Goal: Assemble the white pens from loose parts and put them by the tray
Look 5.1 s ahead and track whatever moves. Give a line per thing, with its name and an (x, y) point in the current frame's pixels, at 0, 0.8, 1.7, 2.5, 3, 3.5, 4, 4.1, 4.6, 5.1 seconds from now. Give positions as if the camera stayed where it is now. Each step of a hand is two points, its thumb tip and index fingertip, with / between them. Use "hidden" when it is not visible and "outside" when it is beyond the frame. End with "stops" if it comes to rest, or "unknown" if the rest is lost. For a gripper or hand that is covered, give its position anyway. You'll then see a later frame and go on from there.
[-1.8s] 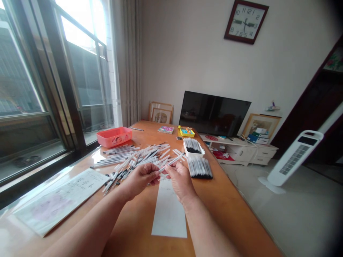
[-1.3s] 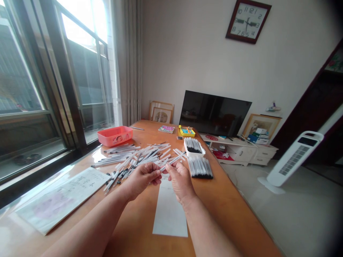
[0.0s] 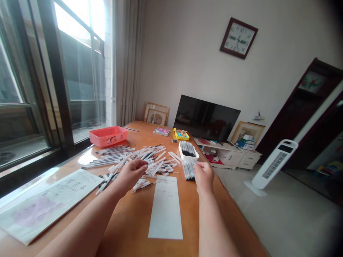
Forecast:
white pen: (177, 168) (187, 169) hidden hidden hidden hidden hidden hidden hidden hidden
white pen: hidden hidden hidden hidden (151, 167) (138, 169) (142, 171) (146, 172) (140, 174) (137, 169)
thin black pen refill: hidden hidden hidden hidden (163, 173) (154, 184) (149, 184) (151, 182) (165, 164) (167, 163)
left hand: (151, 165)/(149, 166) (149, 165)/(147, 167) (136, 181)/(140, 179) (133, 174)/(138, 172) (151, 168)/(150, 173) (142, 159)/(141, 163) (150, 169)/(148, 174) (152, 175)/(151, 178) (148, 160)/(151, 166) (139, 159)/(136, 157)

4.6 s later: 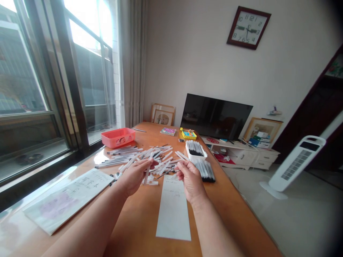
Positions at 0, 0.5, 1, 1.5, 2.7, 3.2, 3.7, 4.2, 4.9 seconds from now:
white pen: (147, 173) (144, 169) (152, 161) (166, 169) (145, 155) (141, 155) (143, 156) (142, 154) (164, 164)
left hand: (154, 160)/(157, 165) (146, 159)/(143, 157) (150, 158)/(149, 158) (163, 176)/(163, 178) (149, 161)/(146, 163) (146, 161)/(143, 162) (147, 162)/(144, 163) (146, 161)/(144, 162) (158, 172)/(157, 172)
right hand: (179, 163)/(179, 166) (186, 161)/(188, 162) (187, 160)/(187, 161) (180, 164)/(176, 161) (186, 171)/(181, 165) (182, 170)/(179, 169) (171, 172)/(169, 173) (169, 172)/(167, 173) (176, 164)/(177, 164)

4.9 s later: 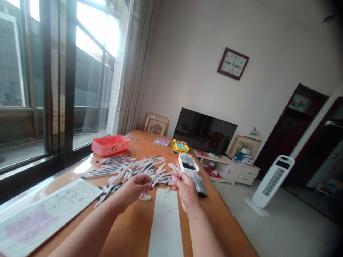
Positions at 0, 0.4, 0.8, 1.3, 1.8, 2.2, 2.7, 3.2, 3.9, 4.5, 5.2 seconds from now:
white pen: (161, 177) (164, 182) (164, 183) (164, 185) (165, 186) stops
left hand: (155, 185)/(153, 185) (158, 193)/(157, 193) (159, 194)/(157, 195) (158, 195)/(157, 196) (159, 196)/(158, 196) (161, 196)/(159, 197) (162, 196)/(161, 196) (162, 194)/(159, 195) (162, 195)/(159, 196) (163, 192)/(160, 202) (164, 195)/(159, 200)
right hand: (173, 177)/(173, 177) (176, 175)/(176, 175) (175, 178)/(174, 177) (174, 179)/(173, 179) (173, 180)/(173, 181) (175, 175)/(174, 185) (175, 174)/(172, 182) (176, 173)/(173, 179) stops

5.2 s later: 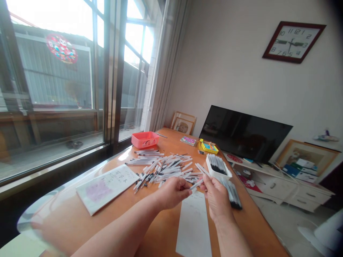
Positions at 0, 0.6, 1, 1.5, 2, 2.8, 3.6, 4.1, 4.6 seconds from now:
white pen: (197, 185) (201, 185) (202, 185) (206, 184) (206, 185) (206, 185) (205, 184) (203, 182) (198, 179)
left hand: (193, 193)/(187, 197) (167, 169)/(168, 169) (152, 176)/(153, 176) (158, 177)/(160, 175) (154, 177)/(156, 176) (162, 181)/(162, 179) (173, 171)/(170, 172) (179, 178)/(178, 175) (185, 183)/(184, 181)
right hand: (205, 174)/(201, 177) (212, 173)/(208, 178) (216, 173)/(211, 177) (219, 172)/(213, 177) (219, 172)/(214, 177) (220, 172)/(214, 177) (220, 172)/(213, 176) (219, 171)/(212, 175) (218, 171)/(209, 173)

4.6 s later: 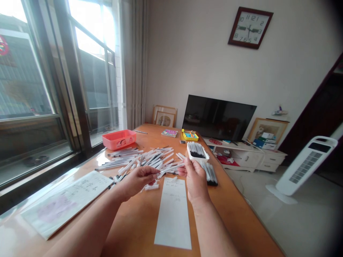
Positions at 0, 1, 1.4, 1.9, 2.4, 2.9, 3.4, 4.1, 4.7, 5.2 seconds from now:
white pen: (171, 169) (151, 171) (150, 171) (152, 171) (150, 170) (160, 171) (198, 167) (197, 171) hidden hidden
left hand: (158, 176)/(160, 175) (147, 160)/(149, 162) (147, 160)/(149, 161) (148, 160)/(150, 160) (141, 156)/(142, 156) (145, 158)/(141, 154) (144, 158)/(140, 156) (143, 157)/(141, 157) (144, 160)/(143, 160) (158, 181)/(164, 179)
right hand: (188, 158)/(183, 161) (154, 177)/(151, 172) (153, 179)/(149, 173) (154, 178)/(150, 172) (165, 170)/(160, 178) (168, 175)/(169, 180) (202, 172)/(202, 175) (200, 175)/(202, 177) (187, 169)/(187, 175) (182, 171)/(180, 175)

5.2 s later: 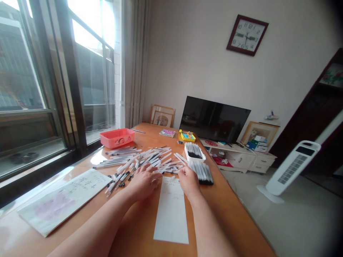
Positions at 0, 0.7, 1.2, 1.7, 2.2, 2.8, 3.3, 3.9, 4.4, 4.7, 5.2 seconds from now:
white pen barrel: hidden hidden hidden hidden (136, 169) (147, 177) (154, 187) (153, 187) (149, 183) (145, 183) (143, 181)
left hand: (157, 180)/(163, 178) (151, 174)/(158, 174) (148, 165)/(150, 162) (146, 158)/(143, 157) (139, 153)/(138, 154) (151, 161)/(154, 158) (165, 175)/(168, 177) (166, 176)/(168, 180) (160, 169)/(163, 174) (155, 166)/(157, 167) (153, 165)/(153, 165)
right hand: (180, 171)/(178, 175) (180, 176)/(175, 172) (178, 178)/(175, 179) (177, 179)/(175, 179) (180, 168)/(179, 167) (187, 158)/(183, 161) (186, 158)/(182, 164) (172, 165)/(171, 173) (177, 165)/(174, 168) (175, 174)/(171, 173) (173, 176)/(167, 171)

